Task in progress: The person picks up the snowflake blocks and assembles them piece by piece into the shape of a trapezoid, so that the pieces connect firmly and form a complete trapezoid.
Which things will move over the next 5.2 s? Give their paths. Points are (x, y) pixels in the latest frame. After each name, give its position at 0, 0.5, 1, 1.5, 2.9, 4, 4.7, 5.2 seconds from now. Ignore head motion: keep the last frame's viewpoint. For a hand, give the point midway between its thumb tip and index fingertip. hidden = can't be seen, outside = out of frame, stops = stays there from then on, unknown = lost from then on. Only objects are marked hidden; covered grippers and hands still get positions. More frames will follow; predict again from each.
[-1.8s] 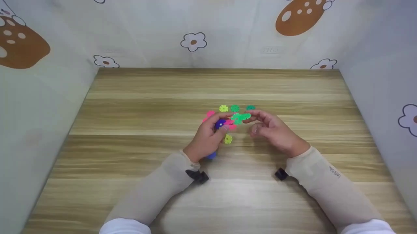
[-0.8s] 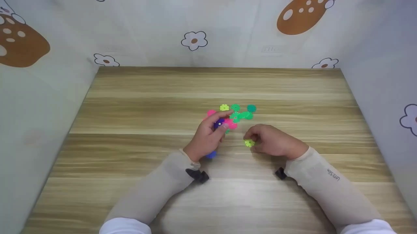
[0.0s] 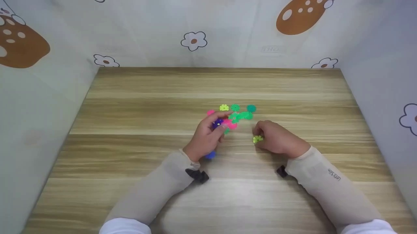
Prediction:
multicolored snowflake block assembly: (222, 124) (221, 123) (223, 125) (224, 126) (224, 129) (222, 134) (222, 134) (224, 136)
yellow snowflake block: (257, 139) (257, 118) (257, 116) (257, 115) (251, 112) (226, 110) stops
green snowflake block: (248, 116) (248, 116) (248, 116) (248, 116) hidden (250, 125) (256, 138) (248, 124)
left hand: (227, 120) (227, 121) (230, 122) (231, 123) (231, 124) (220, 116) stops
right hand: (254, 142) (254, 119) (255, 117) (254, 117) (250, 115) (249, 128) (254, 140) (244, 126)

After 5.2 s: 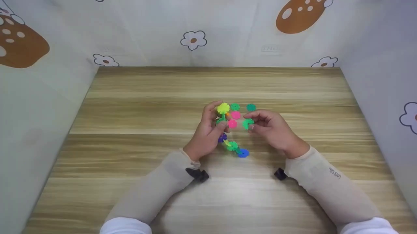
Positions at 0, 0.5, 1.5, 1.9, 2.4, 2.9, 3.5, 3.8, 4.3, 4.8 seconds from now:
multicolored snowflake block assembly: (224, 135) (231, 139) (235, 144) stops
yellow snowflake block: (223, 109) (229, 115) (235, 121) stops
left hand: (223, 114) (227, 121) (234, 127) stops
right hand: (244, 125) (242, 124) (239, 129) stops

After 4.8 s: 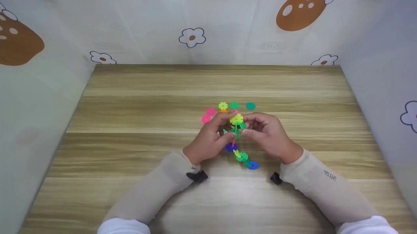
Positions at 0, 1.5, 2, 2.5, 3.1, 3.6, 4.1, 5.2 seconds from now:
multicolored snowflake block assembly: (233, 143) (225, 138) (225, 140) (227, 139) (226, 140) (228, 140) (229, 141) (229, 147)
yellow snowflake block: (237, 119) (222, 113) (223, 114) (223, 115) (222, 115) (225, 117) (225, 118) (239, 123)
green snowflake block: (242, 125) (226, 118) (229, 119) (229, 120) (228, 121) (233, 123) (234, 124) (240, 134)
teal snowflake block: (250, 106) (249, 125) (252, 136) (247, 144) (249, 141) (243, 123) (240, 127) (245, 142)
left hand: (234, 125) (221, 119) (223, 118) (223, 118) (223, 119) (225, 121) (226, 122) (236, 125)
right hand: (237, 129) (249, 126) (251, 137) (247, 137) (248, 143) (241, 126) stops

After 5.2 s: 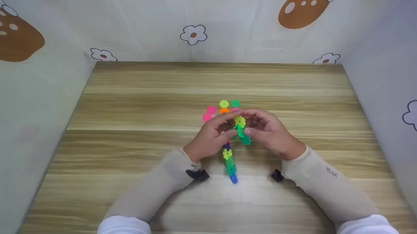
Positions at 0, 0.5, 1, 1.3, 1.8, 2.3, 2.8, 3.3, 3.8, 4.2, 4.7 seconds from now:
multicolored snowflake block assembly: (230, 145) (238, 134) (249, 137) (249, 137) (250, 140) (250, 140) (249, 141) (245, 136) stops
yellow snowflake block: (240, 122) (252, 114) (259, 112) (262, 113) (261, 115) (261, 115) (264, 117) (260, 116) stops
green snowflake block: (240, 132) (246, 122) (251, 122) (251, 122) (249, 124) (249, 123) (252, 126) (250, 121) stops
teal snowflake block: (246, 140) (247, 131) (248, 128) (246, 126) (243, 127) (243, 127) (246, 129) (242, 121) stops
green snowflake block: hidden (225, 126) (225, 126) (226, 128) (226, 139) (223, 141) (231, 134) (232, 128) (233, 126) (232, 125) (230, 123)
left hand: (237, 123) (226, 115) (223, 128) (222, 135) (221, 140) (220, 143) (224, 137) (228, 134) (229, 132) (231, 130) (231, 125)
right hand: (239, 124) (247, 117) (250, 117) (252, 117) (251, 118) (251, 117) stops

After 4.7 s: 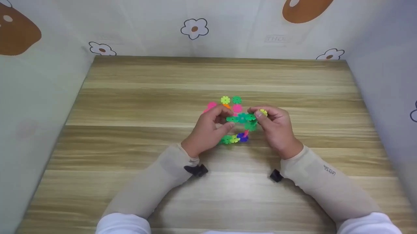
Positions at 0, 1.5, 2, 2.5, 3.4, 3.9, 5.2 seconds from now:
multicolored snowflake block assembly: (245, 133) (243, 135) (242, 136) (242, 135) (251, 129) (256, 129) (254, 133)
yellow snowflake block: (263, 112) (262, 116) (262, 117) (261, 116) (268, 108) (269, 105) (266, 109)
green snowflake block: (250, 118) (250, 120) (249, 122) (248, 121) (258, 110) (261, 109) (258, 113)
teal snowflake block: (242, 118) (241, 121) (240, 122) (239, 121) (250, 112) (254, 112) (250, 117)
green snowflake block: (232, 120) (231, 123) (231, 124) (231, 123) (242, 114) (246, 116) (243, 123)
pink snowflake block: (234, 117) (234, 117) (234, 117) (234, 117) (234, 117) (234, 117) (221, 136)
left hand: (232, 122) (237, 119) (238, 125) (237, 123) (217, 115) (229, 131) (217, 138)
right hand: (250, 113) (249, 116) (249, 117) (247, 116) (253, 108) (257, 107) (253, 112)

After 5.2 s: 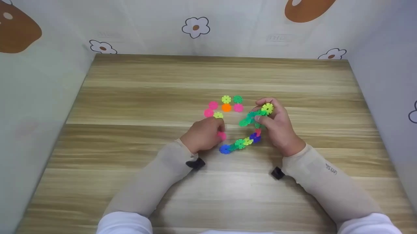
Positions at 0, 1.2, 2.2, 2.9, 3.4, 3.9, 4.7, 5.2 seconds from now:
pink snowflake block: (222, 136) (230, 120) (232, 123) (231, 122) (235, 121) (234, 130) (235, 128) (233, 123)
yellow snowflake block: (218, 115) (218, 115) (218, 115) (218, 115) (218, 115) (220, 121) (219, 132) (225, 126)
left hand: (218, 137) (228, 122) (231, 125) (231, 123) (218, 116) (216, 122) (215, 134) (221, 128)
right hand: (254, 112) (252, 116) (249, 120) (247, 119) (250, 115) (245, 120) (246, 116) (246, 117)

